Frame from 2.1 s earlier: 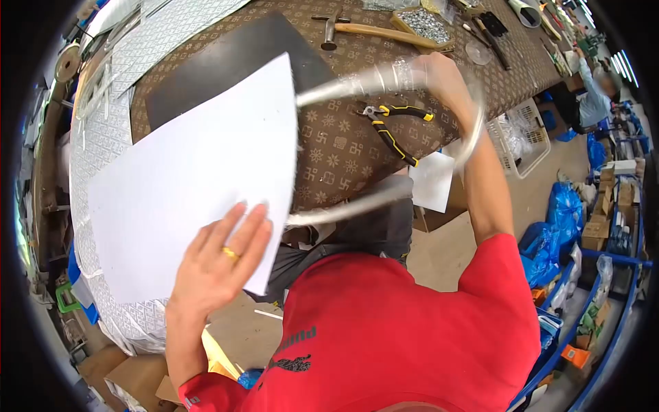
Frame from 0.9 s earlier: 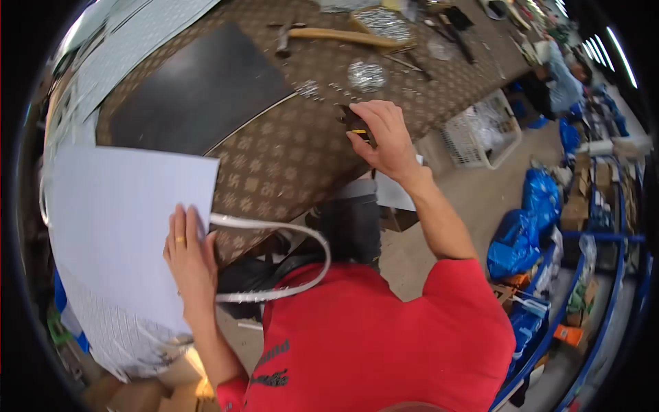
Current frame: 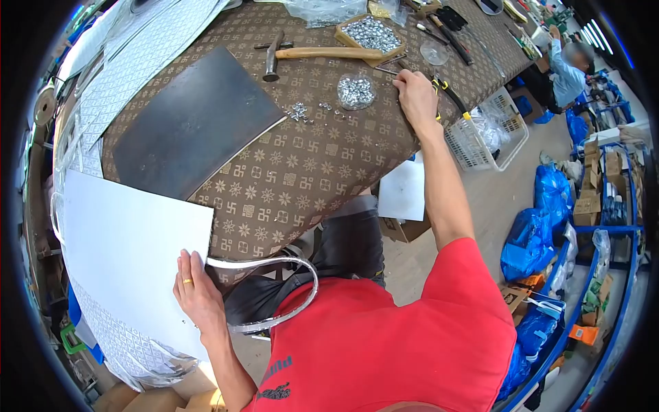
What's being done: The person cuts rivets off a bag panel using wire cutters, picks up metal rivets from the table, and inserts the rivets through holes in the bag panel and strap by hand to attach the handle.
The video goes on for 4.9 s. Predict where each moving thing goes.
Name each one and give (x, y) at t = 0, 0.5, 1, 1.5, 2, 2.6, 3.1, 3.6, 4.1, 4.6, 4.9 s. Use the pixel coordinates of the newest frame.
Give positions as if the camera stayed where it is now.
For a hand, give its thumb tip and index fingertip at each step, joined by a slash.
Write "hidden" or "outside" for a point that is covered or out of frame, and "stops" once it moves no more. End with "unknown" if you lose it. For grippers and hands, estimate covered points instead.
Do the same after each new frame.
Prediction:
white patterned bag panel with strap handles: (134, 252) (134, 250) (140, 253) (134, 250) (133, 258) (153, 282) (156, 299) (140, 261) (141, 258) (145, 275) (148, 286)
small silver rivet: hidden hidden hidden hidden hidden hidden hidden hidden hidden (245, 158) (188, 290)
left hand: (199, 272)/(192, 254) (199, 273)/(192, 254) (196, 265)/(191, 246) (190, 284)/(189, 262) (194, 319)/(190, 301) (214, 310)/(212, 305) (218, 322)/(216, 326) (213, 321)/(209, 315) (206, 313)/(202, 296) (204, 308)/(198, 299) (206, 308)/(200, 303)
right hand: (398, 80)/(401, 79) (431, 106)/(421, 102) (442, 198)/(437, 198) (457, 174)/(456, 168) (347, 122)/(346, 115) (208, 284)/(205, 283) (208, 299)/(205, 298) (208, 296)/(198, 286) (329, 101)/(332, 95) (244, 161)/(249, 163) (189, 285)/(191, 284)

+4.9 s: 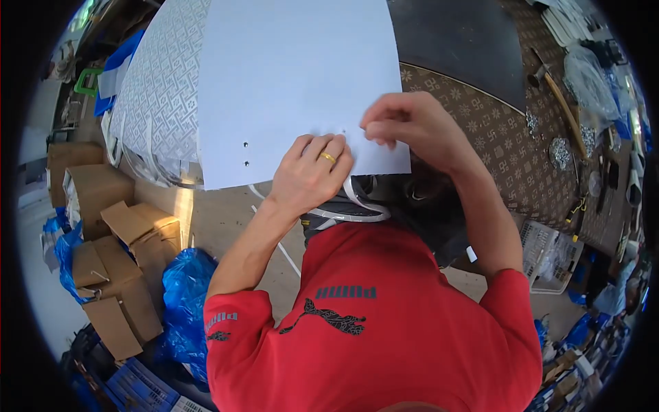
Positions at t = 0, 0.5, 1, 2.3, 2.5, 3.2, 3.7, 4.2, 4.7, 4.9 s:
white patterned bag panel with strap handles: (299, 77) (293, 82) (295, 89) (325, 62) (308, 83) (302, 100) (302, 101) (307, 118) (305, 133) (303, 133)
small silver rivet: (364, 129) (339, 129) (340, 129) (344, 134) (344, 134) (343, 136) (342, 138) (336, 162) (336, 171) (336, 172)
left hand: (338, 158)/(341, 150) (335, 157)/(337, 150) (337, 155)/(338, 152) (347, 158)/(347, 157) (339, 159)/(338, 161) (336, 161)/(330, 171) (334, 161)/(328, 171) (326, 186)/(318, 202) (327, 193)/(317, 209) (326, 194)/(316, 211)
right hand: (375, 127)/(375, 128) (346, 127)/(346, 125) (345, 125)/(348, 120) (406, 142)/(389, 128) (426, 138)/(417, 127) (376, 144)/(351, 130) (400, 143)/(378, 123) (383, 180)/(367, 173) (380, 190)/(366, 181) (379, 188)/(365, 181)

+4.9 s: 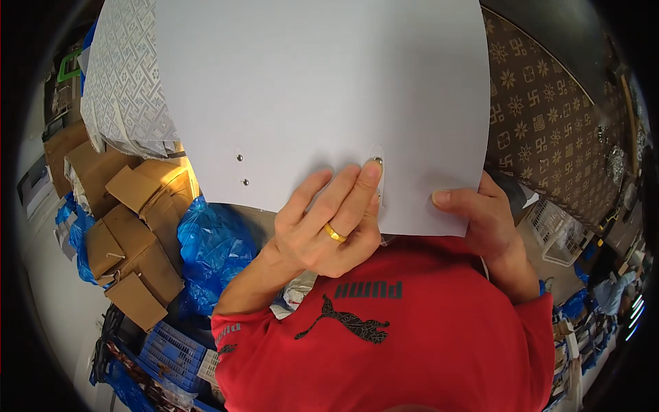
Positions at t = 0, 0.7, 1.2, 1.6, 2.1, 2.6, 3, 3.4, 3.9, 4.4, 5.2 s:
white patterned bag panel with strap handles: (324, 98) (377, 22) outside outside outside outside outside outside outside outside outside
silver rivet cap: hidden hidden hidden hidden hidden hidden (617, 189) (589, 181) (519, 166) (484, 118) (422, 59)
left hand: (363, 195)/(349, 223) (369, 197)/(376, 188) (366, 95)/(363, 61) (371, 79)/(374, 45) (431, 101)/(424, 68) (450, 106)/(445, 64) (485, 131)/(481, 105) (496, 154)/(489, 134) (515, 175)/(504, 153) (510, 172)/(494, 150) (382, 47)/(401, 32)
right hand: (439, 195)/(416, 172) (450, 198)/(422, 181) (605, 150)/(607, 147) (611, 156)/(610, 150) (623, 168)/(623, 168) (635, 175)/(633, 170) (639, 181)/(637, 145) (529, 179)/(551, 164) (513, 182)/(534, 173) (520, 165)/(552, 167) (620, 171)/(620, 169)

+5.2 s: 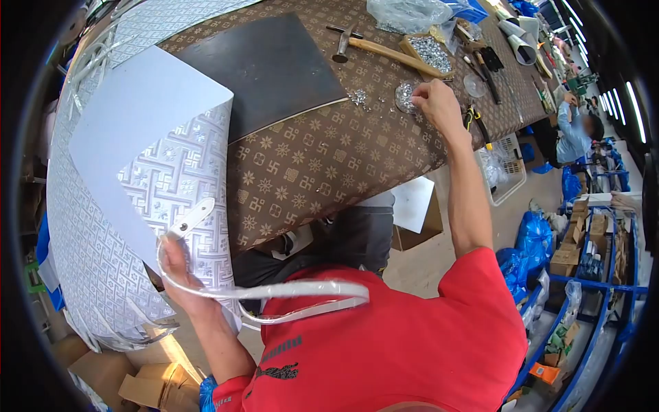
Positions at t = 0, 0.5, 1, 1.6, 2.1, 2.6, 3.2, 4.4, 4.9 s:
white patterned bag panel with strap handles: (154, 154) (156, 163) (153, 179) (150, 184) (159, 130) (186, 174) (116, 207) (104, 267) (132, 319)
silver rivet cap: (183, 227) (197, 223) (215, 226) (216, 232) (209, 218) hidden hidden hidden hidden
left hand: (161, 240)/(173, 221) (174, 232)/(183, 215) (193, 235)/(203, 220) (196, 245)/(203, 228) (202, 230)/(191, 219) (270, 313)/(279, 292) (158, 362)/(157, 349) (135, 194)/(119, 180) (273, 289)/(265, 266)
right hand: (418, 96)/(419, 94) (424, 83)/(426, 81) (247, 214)/(243, 202) (237, 221)/(237, 207) (232, 211)/(239, 193) (199, 68)/(194, 98) (205, 152)/(198, 134) (283, 151)/(271, 154) (112, 269)/(107, 254)

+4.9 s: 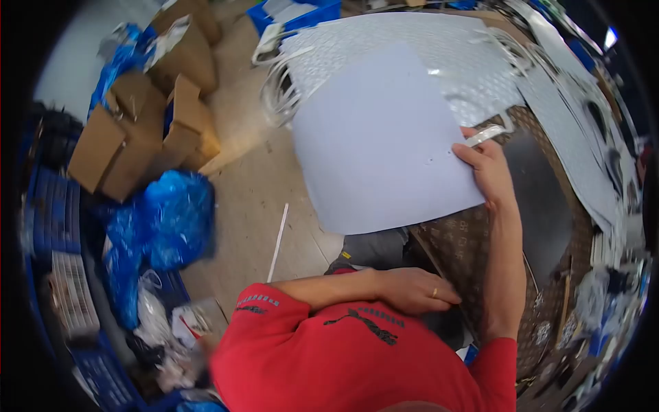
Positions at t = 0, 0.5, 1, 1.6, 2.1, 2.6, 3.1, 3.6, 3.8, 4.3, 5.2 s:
white patterned bag panel with strap handles: (381, 144) (428, 126) (458, 173) (501, 191) (487, 202) (462, 180) (449, 171) (463, 185) (469, 197) (511, 218) (492, 197)
left hand: (439, 291)/(460, 282) (336, 204)/(331, 187) (326, 97)/(329, 86) (487, 255)/(519, 248) (462, 264)/(492, 262) (458, 267)/(477, 267) (461, 271)/(475, 269) (459, 273)/(473, 275) (459, 266)/(481, 265) (470, 271)/(497, 265) (462, 274)/(494, 269)
right hand: (455, 145)/(452, 132) (585, 213)/(591, 187) (519, 271)/(524, 264) (531, 288)/(531, 279) (539, 315)/(540, 314) (490, 258)/(491, 256) (483, 254)/(488, 249) (485, 254)/(496, 252) (538, 284)/(541, 283) (544, 333)/(542, 334) (547, 336)/(547, 336)

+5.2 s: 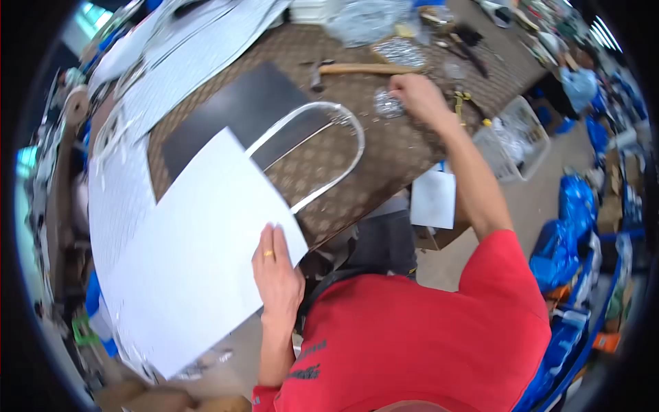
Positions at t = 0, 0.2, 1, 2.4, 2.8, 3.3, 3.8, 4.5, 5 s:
white patterned bag panel with strap handles: (196, 252) (195, 254) (202, 264) (206, 282) (189, 268) (172, 277) (170, 299) (181, 293) (176, 292)
left hand: (285, 264)/(276, 229) (280, 263)/(273, 227) (285, 270)/(279, 243) (294, 278)/(286, 261) (215, 274)/(219, 258) (194, 292)/(196, 268) (189, 286)/(190, 259) (201, 275)/(203, 249) (208, 280)/(206, 258)
right hand: (394, 95)/(396, 93) (395, 88)/(395, 88) (330, 127)/(333, 129) (278, 211)/(276, 202) (394, 122)/(393, 117) (396, 97)/(397, 90) (396, 95)/(400, 93) (275, 176)/(273, 167) (221, 244)/(217, 237)

